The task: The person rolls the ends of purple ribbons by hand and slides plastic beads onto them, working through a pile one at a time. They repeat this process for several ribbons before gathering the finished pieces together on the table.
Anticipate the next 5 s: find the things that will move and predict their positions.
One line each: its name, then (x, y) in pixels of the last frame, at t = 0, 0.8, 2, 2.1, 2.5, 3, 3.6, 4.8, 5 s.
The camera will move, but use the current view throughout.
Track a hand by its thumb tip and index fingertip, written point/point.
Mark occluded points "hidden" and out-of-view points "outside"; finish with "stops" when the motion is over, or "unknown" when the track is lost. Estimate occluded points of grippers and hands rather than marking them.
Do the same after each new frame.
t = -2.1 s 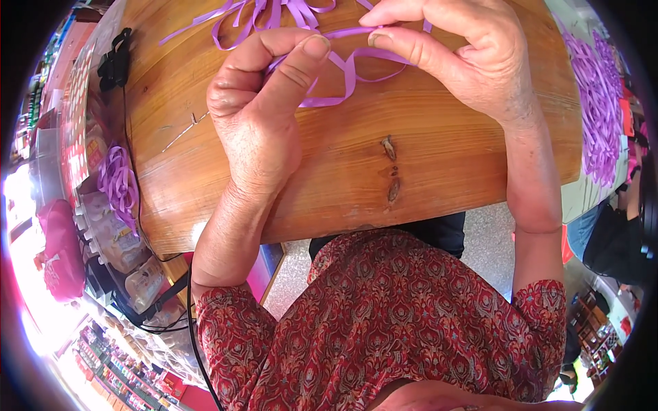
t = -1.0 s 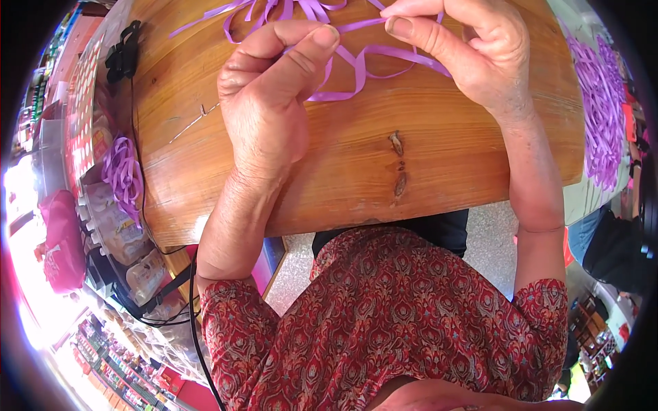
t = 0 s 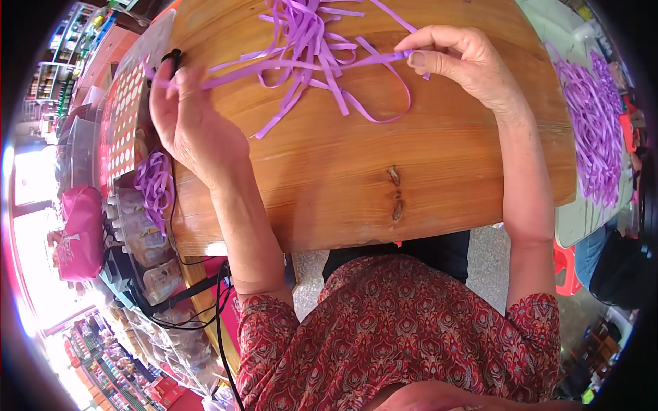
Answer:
purple ribbon: (288, 64) (323, 47) (334, 59) (333, 59) (290, 110) (368, 79) (367, 76) (286, 122) (272, 107)
purple plastic bead: (407, 53) (419, 32) hidden hidden (384, 79) (404, 74) hidden hidden hidden
left hand: (183, 73)/(176, 64) (290, 65)/(278, 46) (316, 60)/(308, 56) (311, 57)/(302, 47) (374, 85)/(373, 79) (352, 81)/(353, 74) (351, 80)/(352, 77) (371, 80)/(367, 72) (359, 80)/(354, 70)
right hand: (414, 62)/(399, 50) (427, 31)/(413, 26) (412, 60)/(407, 51) (410, 63)/(406, 54) (399, 69)/(389, 65) (419, 52)/(406, 27) (395, 78)/(390, 64) (406, 82)/(385, 69) (394, 85)/(363, 66)

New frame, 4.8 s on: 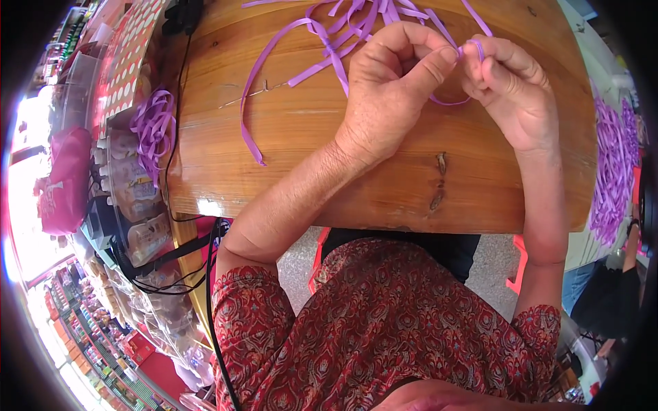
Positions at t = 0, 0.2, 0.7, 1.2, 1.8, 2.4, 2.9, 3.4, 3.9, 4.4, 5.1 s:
purple ribbon: (341, 74) (333, 52) (346, 53) (349, 45) (362, 35) (359, 33) (382, 40) (376, 36) (373, 38) (377, 36) (383, 38)
purple plastic bead: hidden hidden hidden hidden hidden hidden (459, 65) (458, 63) (457, 61) (466, 63) (470, 77)
left hand: (451, 57)/(448, 47) (442, 53)/(440, 40) (447, 62)/(445, 55) (443, 52)/(449, 47) (430, 73)/(430, 71) (435, 53)/(429, 48) (425, 62)/(446, 57) (417, 51)/(432, 44) (442, 61)/(450, 50) (445, 65)/(448, 56) (444, 60)/(448, 66)
right hand: (488, 72)/(473, 52) (476, 70)/(448, 39) (469, 69)/(460, 43) (465, 70)/(446, 44) (477, 72)/(477, 57) (470, 70)/(473, 57) (489, 63)/(471, 69) (488, 72)/(494, 52) (484, 71)/(485, 62) (502, 91)/(500, 83) (482, 100)/(487, 61)

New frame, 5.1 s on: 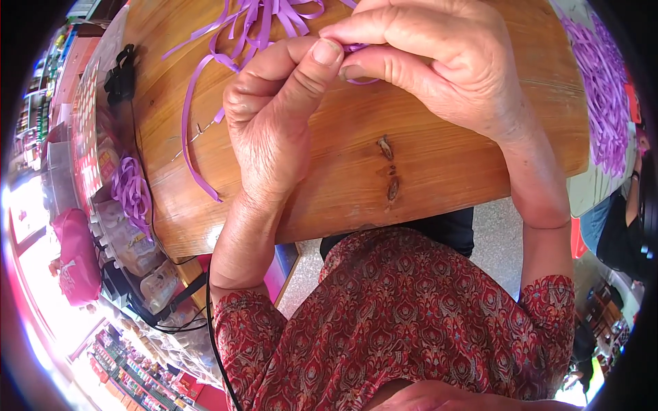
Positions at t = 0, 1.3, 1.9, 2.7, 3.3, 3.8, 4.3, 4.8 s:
purple ribbon: (230, 64) (214, 73) (263, 64) (291, 38) (282, 48) (335, 57) (377, 56) (411, 16)
left hand: (321, 43)/(336, 45) (326, 45)/(329, 50) (238, 68)/(239, 47) (236, 54)/(234, 35) (269, 39)/(267, 27) (329, 51)/(316, 5) (347, 61)/(353, 56) (172, 93)/(174, 99)
right hand: (369, 70)/(349, 22) (382, 30)/(386, 29) outside (363, 6)/outside (343, 45)/(324, 11) (344, 72)/(326, 40) (391, 56)/(389, 43) (577, 67)/(575, 59)

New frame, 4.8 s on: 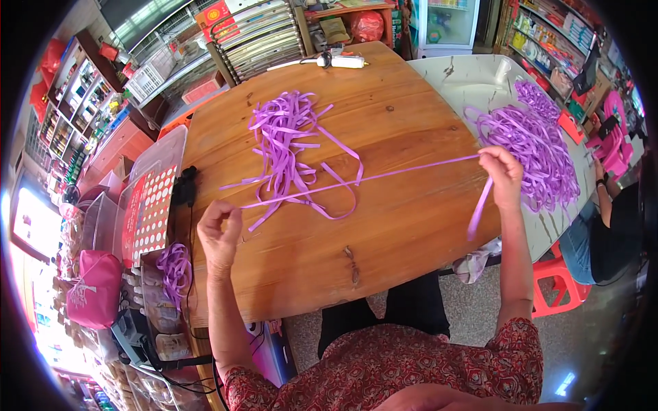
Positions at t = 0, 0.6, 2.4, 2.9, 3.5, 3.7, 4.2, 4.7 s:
purple ribbon: (358, 181) (358, 192) (356, 205) (348, 205) (349, 220) stops
left hand: (236, 211)/(237, 216) (196, 223)/(200, 224) (333, 216)/(334, 201) (327, 217)/(328, 210) (332, 217)/(334, 212) (333, 217)/(335, 211) (338, 221)/(338, 213) (340, 223)/(339, 216)
right hand: (482, 159)/(480, 154) (515, 167)/(513, 160) (343, 220)/(336, 208) (344, 219)/(331, 198) (353, 209)/(341, 196) (353, 212)/(342, 198) (353, 214)/(343, 203) (353, 215)/(344, 206)

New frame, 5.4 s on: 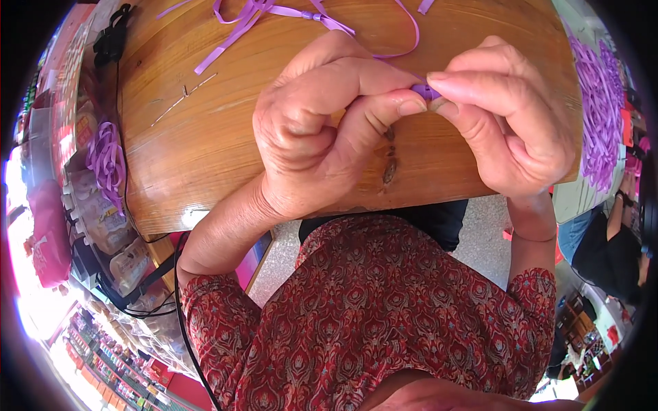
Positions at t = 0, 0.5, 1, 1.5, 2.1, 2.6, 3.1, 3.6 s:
purple ribbon: (416, 88) (410, 75) (453, 81) (392, 82) (414, 79) (403, 83) (449, 124) (445, 113)
purple plastic bead: (426, 91) (426, 95) (424, 77) (424, 79) (433, 130) (428, 133) (428, 93) (424, 77)
left hand: (401, 98)/(409, 85) (409, 105)/(413, 99) (401, 82)/(404, 79) (411, 93)/(413, 82) (420, 140)/(420, 114) (413, 134)/(422, 116) (417, 92)/(421, 96) (395, 62)/(424, 104)
right hand: (441, 93)/(440, 76) (436, 104)/(434, 80) (433, 93)/(431, 39) (429, 92)/(427, 52) (430, 145)/(439, 116) (432, 133)/(432, 147) (455, 91)/(439, 76) (451, 78)/(441, 74)

